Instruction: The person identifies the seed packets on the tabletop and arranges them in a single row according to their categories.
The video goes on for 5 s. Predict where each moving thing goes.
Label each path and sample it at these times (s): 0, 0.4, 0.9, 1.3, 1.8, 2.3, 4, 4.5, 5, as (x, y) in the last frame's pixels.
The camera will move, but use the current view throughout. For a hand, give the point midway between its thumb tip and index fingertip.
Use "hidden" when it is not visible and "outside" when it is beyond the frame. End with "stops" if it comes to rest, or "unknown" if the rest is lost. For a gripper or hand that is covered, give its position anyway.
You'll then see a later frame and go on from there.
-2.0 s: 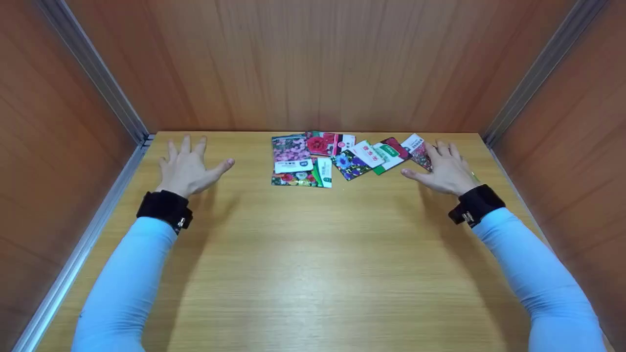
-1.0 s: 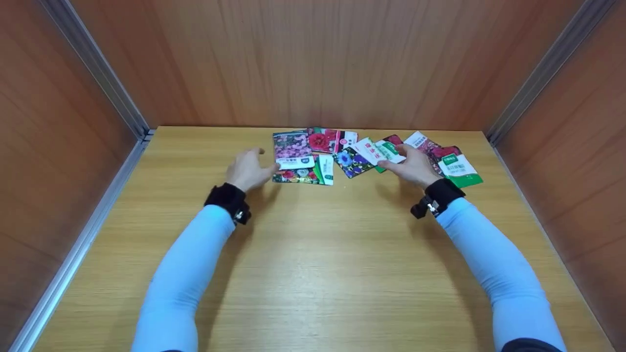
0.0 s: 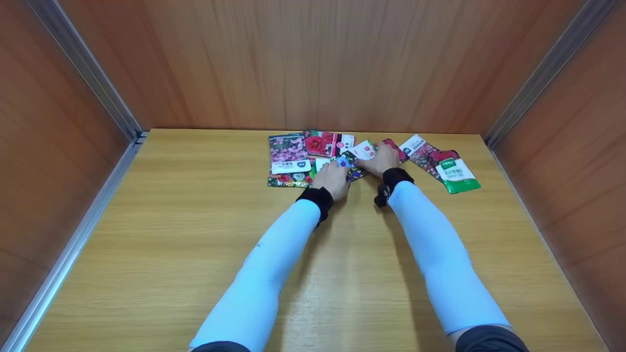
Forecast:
blue cornflower seed packet: (354, 160) (359, 160) (368, 152) (358, 145) (341, 156) (309, 165) hidden hidden (168, 233)
left hand: (343, 179) (343, 180) (343, 168) (341, 156) (321, 148) (285, 151) unknown
right hand: (362, 153) (367, 152) (372, 145) (359, 150) (336, 173) (340, 179) (361, 178) (359, 180) (355, 179)

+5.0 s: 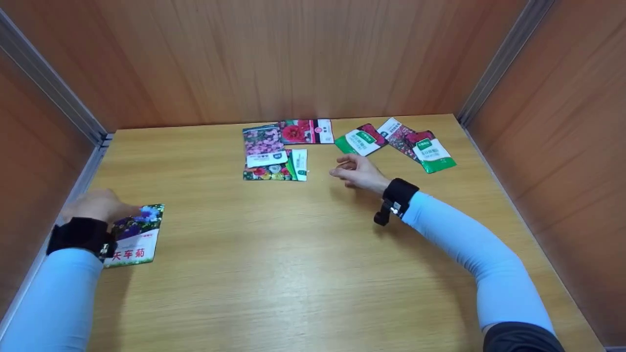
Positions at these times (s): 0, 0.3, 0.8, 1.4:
right hand: (332, 166) (329, 163) (333, 152) (339, 152)

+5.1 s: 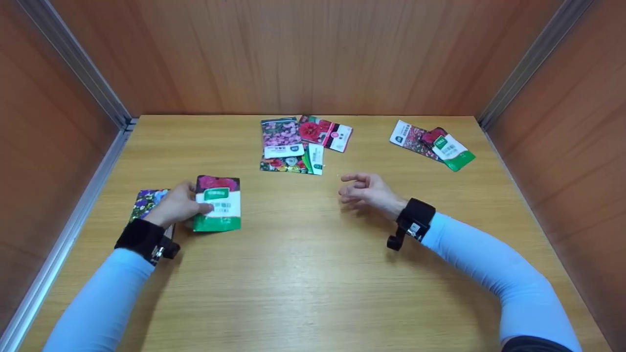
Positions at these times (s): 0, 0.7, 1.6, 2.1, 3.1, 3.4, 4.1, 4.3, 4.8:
green and white impatiens seed packet: (217, 203) (209, 213) (201, 212) stops
green and white impatiens seed packet: (448, 149) (448, 149) (448, 149) (448, 149) (448, 149) (445, 148) (446, 144) (446, 144) (424, 135)
left hand: (203, 200) (190, 211) (177, 174) (218, 172) (253, 192) (259, 192) unknown
right hand: (340, 185) (341, 186) (340, 183) (352, 166) (439, 133) (453, 136) (447, 148) (444, 146) (419, 131)

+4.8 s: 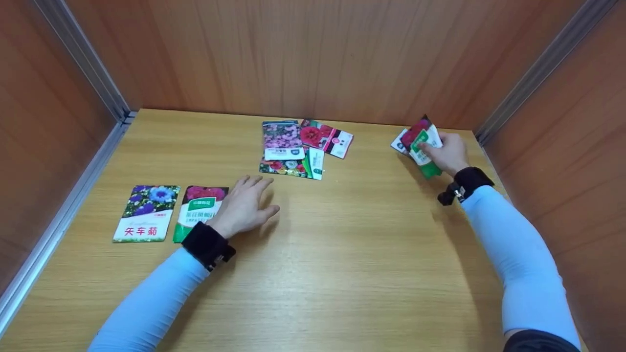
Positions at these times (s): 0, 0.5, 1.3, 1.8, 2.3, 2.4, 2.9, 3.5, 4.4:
green and white impatiens seed packet: (424, 147) (384, 150) (317, 195) (273, 206) (252, 215) (251, 216) (251, 215) (257, 216) (257, 216)
left hand: (271, 194) (290, 187) (296, 183) (259, 193) (238, 201) (237, 204) (237, 207) (241, 192) (273, 142)
right hand: (420, 142) (382, 144) (318, 190) (316, 207) (328, 213) (327, 213) (325, 212) (328, 199) (310, 139)

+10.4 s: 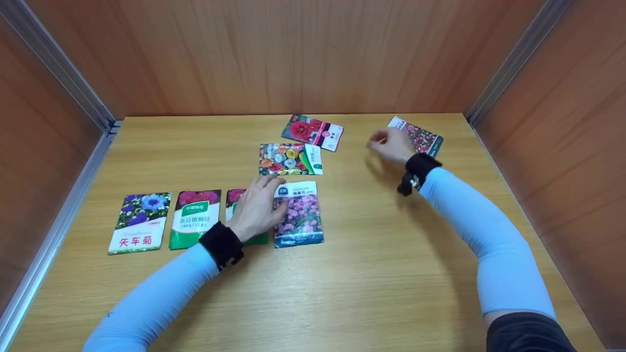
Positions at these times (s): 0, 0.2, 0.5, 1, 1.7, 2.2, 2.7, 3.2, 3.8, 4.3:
teal seed packet with small red and pink flowers: (418, 137) (418, 137) (410, 135) (405, 150) (406, 158) (382, 157) (363, 190) (358, 206) (352, 214) (349, 213)
left hand: (282, 193) (283, 193) (284, 193) (289, 197) (300, 198) (313, 198) (341, 200) (338, 209) (331, 217) (330, 216)
right hand: (365, 143) (389, 129) (409, 130) (406, 148) (400, 153) (378, 147) (359, 179) (360, 197) (356, 209) (352, 204)

